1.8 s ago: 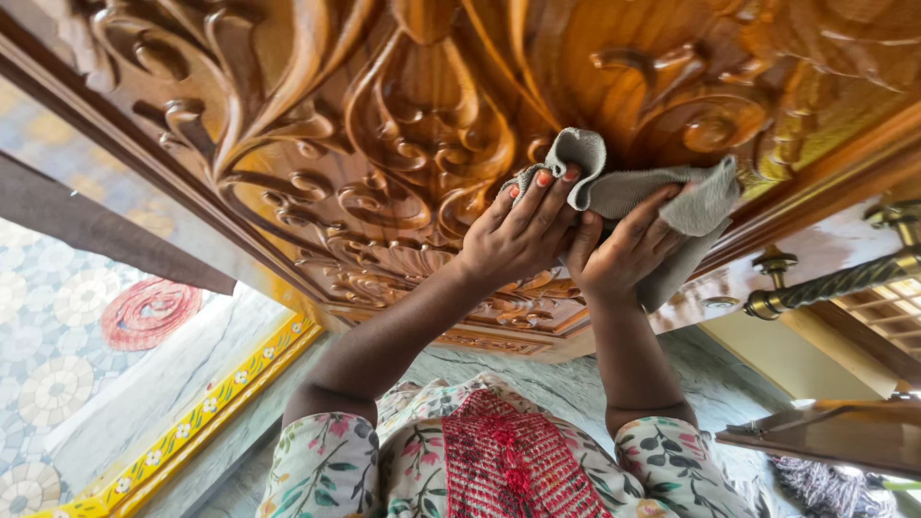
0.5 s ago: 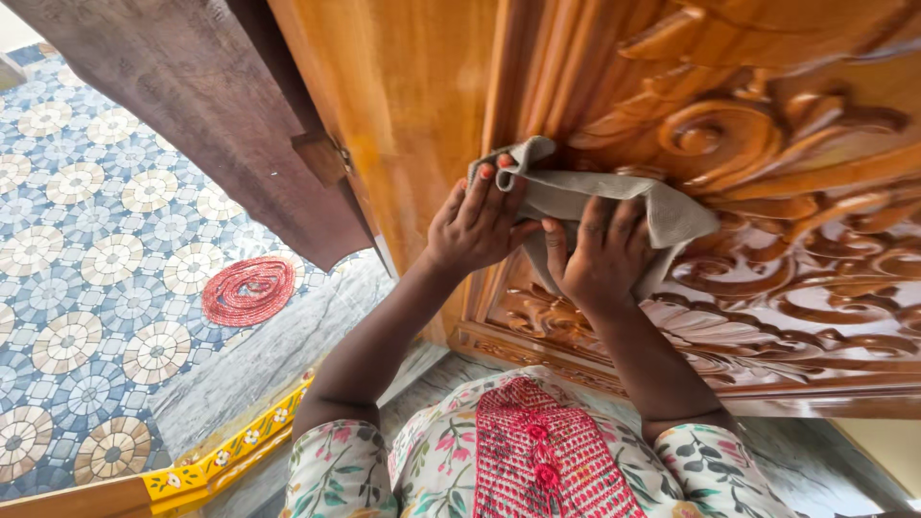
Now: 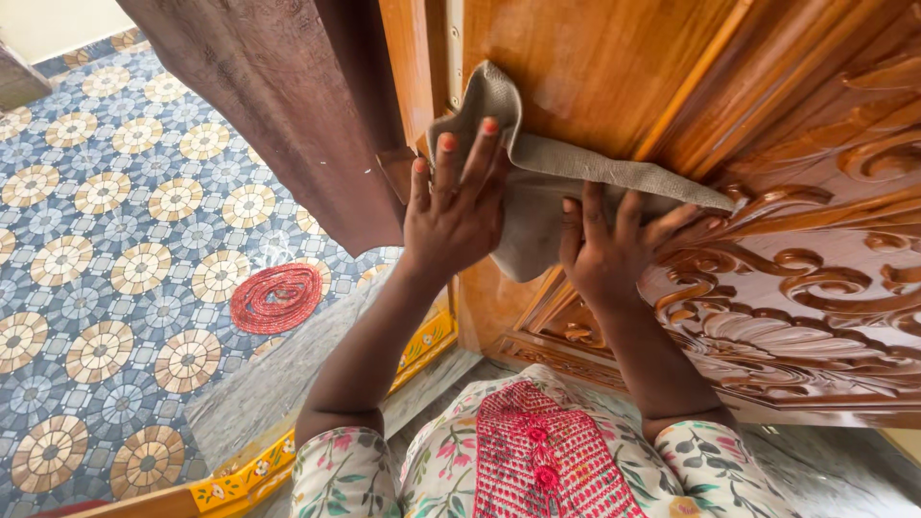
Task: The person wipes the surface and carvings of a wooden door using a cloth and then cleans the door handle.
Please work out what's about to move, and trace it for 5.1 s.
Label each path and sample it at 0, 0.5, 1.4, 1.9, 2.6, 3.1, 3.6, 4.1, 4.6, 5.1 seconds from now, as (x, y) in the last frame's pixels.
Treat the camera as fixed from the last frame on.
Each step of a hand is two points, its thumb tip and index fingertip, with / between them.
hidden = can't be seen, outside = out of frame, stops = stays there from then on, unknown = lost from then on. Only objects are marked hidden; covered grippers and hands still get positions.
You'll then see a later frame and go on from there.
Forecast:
grey ribbed cloth: (544, 187) (609, 177) (564, 255) (649, 114) (594, 196) (600, 187) (698, 60) (596, 215) (609, 204) (712, 77)
left hand: (496, 183)/(498, 136) (590, 183)/(576, 128) (557, 266)/(547, 236) (629, 134)/(629, 56) (579, 209)/(577, 166) (583, 207)/(565, 161) (674, 89)/outside (584, 225)/(568, 190) (601, 216)/(587, 173) (692, 86)/outside
right hand: (570, 211)/(591, 177) (623, 202)/(672, 175) (568, 259)/(588, 262) (648, 151)/(694, 91) (595, 214)/(629, 199) (597, 210)/(625, 188) (688, 111)/(774, 35) (597, 231)/(623, 223) (607, 227)/(646, 210) (708, 106)/(818, 33)

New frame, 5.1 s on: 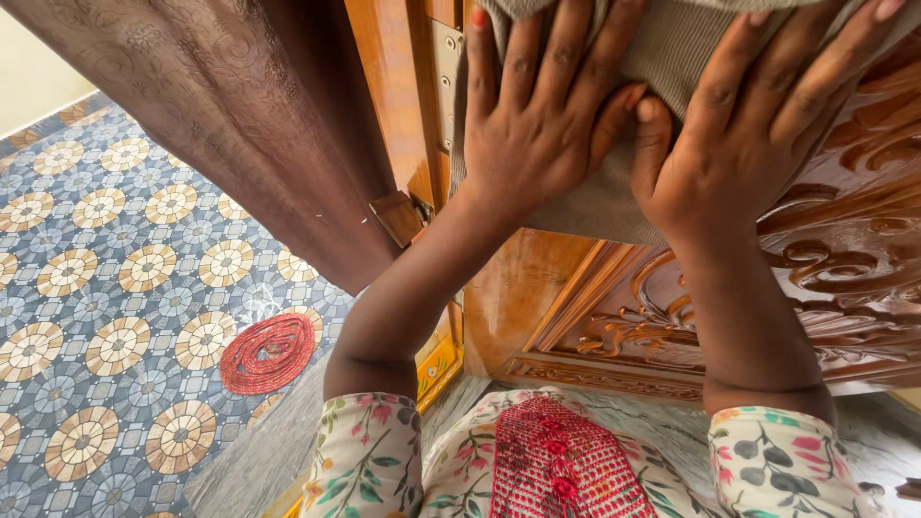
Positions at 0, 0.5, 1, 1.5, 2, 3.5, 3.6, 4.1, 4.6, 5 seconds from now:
grey ribbed cloth: (655, 72) (573, 230) (581, 200) (629, 105) (580, 228) (567, 245) (572, 229) (614, 112) (590, 189) (594, 197)
left hand: (634, 83)/outside (563, 243)/(552, 213) (576, 228)/(581, 198) (602, 146)/(583, 65) (571, 248)/(553, 218) (562, 264)/(548, 241) (569, 252)/(554, 226) (605, 153)/(599, 68) (582, 224)/(558, 180) (577, 211)/(565, 182)
right hand: (658, 101)/(754, 17) (575, 243)/(614, 218) (582, 219)/(629, 182) (632, 146)/(700, 60) (578, 245)/(614, 219) (569, 255)/(605, 231) (577, 240)/(619, 215) (640, 129)/(710, 59) (596, 209)/(644, 171) (583, 214)/(639, 182)

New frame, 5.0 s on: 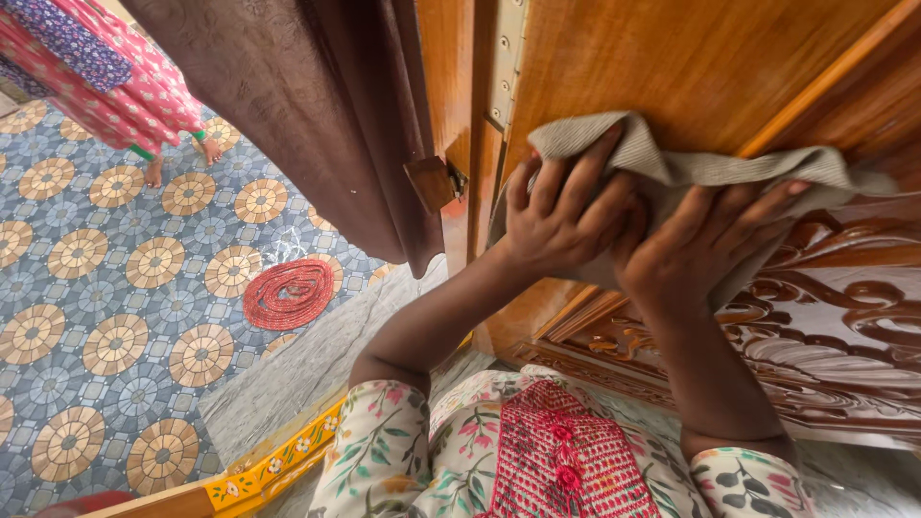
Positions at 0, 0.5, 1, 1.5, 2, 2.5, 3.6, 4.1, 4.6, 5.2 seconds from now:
grey ribbed cloth: (655, 187) (684, 95) (667, 173) (632, 227) (662, 103) (626, 214) (752, 124) (805, 101) (908, 75) outside
left hand: (635, 199)/(627, 167) (700, 146)/(724, 59) (643, 198)/(651, 136) (615, 237)/(603, 188) (688, 156)/(712, 51) (608, 230)/(590, 179) (737, 147)/(712, 59) (787, 131)/(766, 42) (880, 111)/(874, 18) outside
right hand: (638, 205)/(707, 175) (714, 164)/(783, 106) (680, 201)/(739, 152) (638, 249)/(695, 226) (705, 178)/(787, 110) (617, 238)/(669, 209) (779, 159)/(859, 76) (830, 130)/(915, 58) outside outside

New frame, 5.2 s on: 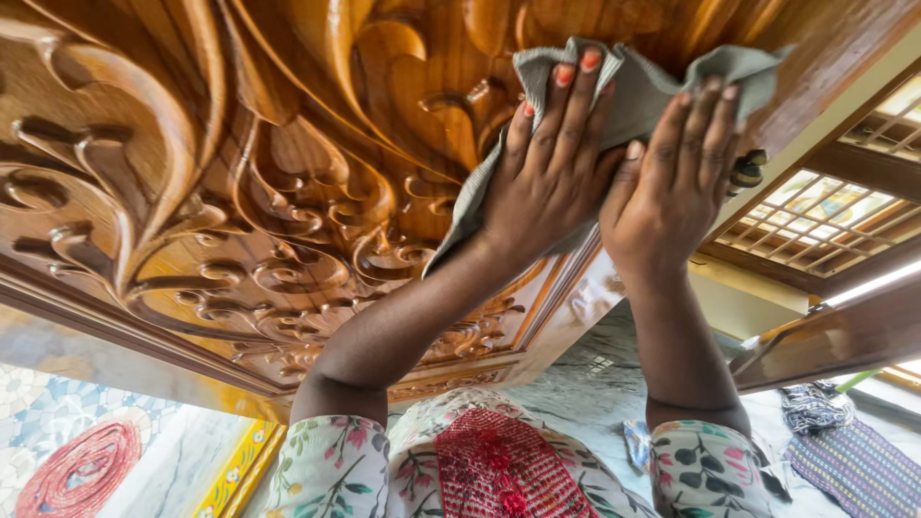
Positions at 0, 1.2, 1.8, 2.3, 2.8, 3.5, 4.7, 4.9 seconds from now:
grey ribbed cloth: (619, 122) (519, 232) (586, 87) (563, 236) (538, 280) (545, 148) (450, 289) (441, 257)
left hand: (610, 154)/(592, 85) (507, 254)/(502, 222) (550, 124)/(546, 53) (546, 261)/(553, 221) (548, 300)/(560, 275) (543, 235)/(526, 184) (443, 323)/(444, 298) (430, 281)/(419, 252)
right hand: (639, 142)/(687, 89) (516, 242)/(554, 205) (581, 103)/(668, 35) (560, 247)/(609, 218) (550, 287)/(566, 265) (536, 171)/(535, 135) (453, 316)/(458, 290) (443, 280)/(460, 246)

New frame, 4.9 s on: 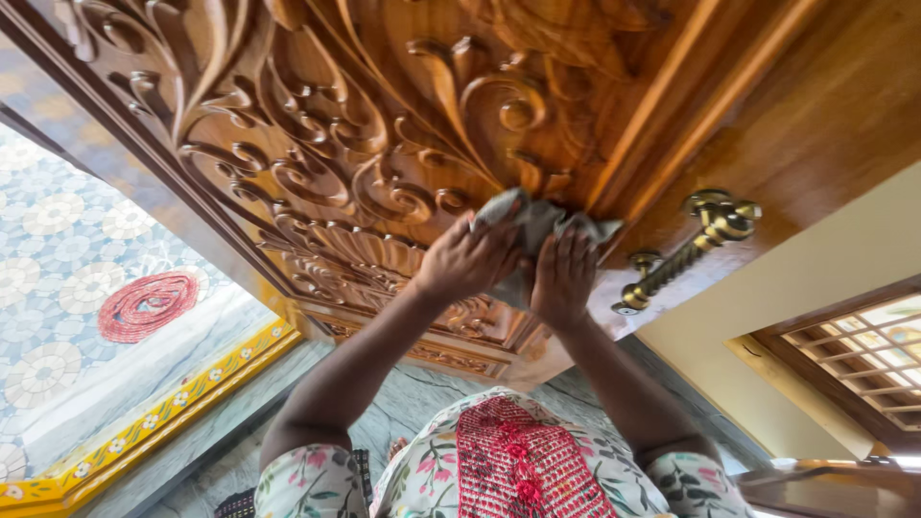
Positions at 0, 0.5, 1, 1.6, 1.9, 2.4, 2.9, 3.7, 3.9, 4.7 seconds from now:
grey ribbed cloth: (532, 237) (560, 108) (517, 175) (511, 92) (513, 169) (648, 155) (614, 134) (592, 91) (582, 128) (562, 170)
left hand: (518, 258)/(516, 226) (528, 138)/(525, 67) (494, 196)/(485, 143) (522, 105)/(469, 18) (509, 195)/(473, 131) (601, 197)/(600, 144) (568, 158)/(561, 92) (580, 106)/(569, 20) (567, 156)/(566, 75) (539, 200)/(548, 145)
right hand: (523, 261)/(553, 232) (562, 132)/(629, 82) (514, 204)/(555, 164) (542, 133)/(584, 80) (531, 206)/(578, 162) (646, 184)/(748, 142) (600, 161)/(711, 107) (582, 118)/(656, 56) (575, 161)/(631, 95) (565, 198)/(614, 142)

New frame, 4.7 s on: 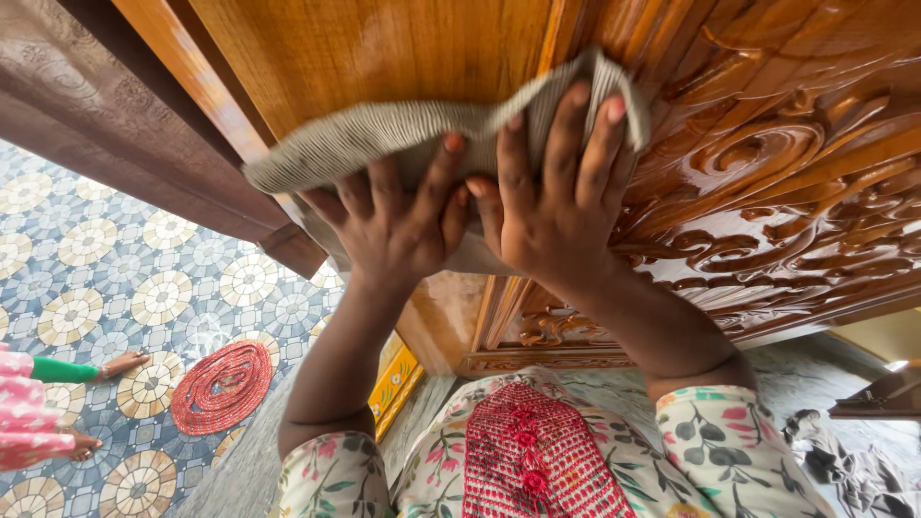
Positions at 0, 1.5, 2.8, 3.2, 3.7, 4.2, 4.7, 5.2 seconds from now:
grey ribbed cloth: (472, 158) (610, 146) (708, 184) (709, 130) (651, 213) (801, 74) (653, 200) (808, 88)
left hand: (466, 195)/(452, 133) (563, 173)/(574, 110) (660, 241)/(683, 181) (666, 194)/(682, 115) (651, 254)/(677, 212) (726, 177)/(794, 106) (647, 249)/(670, 192) (731, 163)/(790, 86)
right hand: (483, 190)/(511, 112) (608, 176)/(690, 88) (729, 211)/(796, 154) (717, 173)/(808, 84) (683, 225)/(736, 188) (834, 98)/outside (679, 209)/(708, 181) (842, 117)/outside

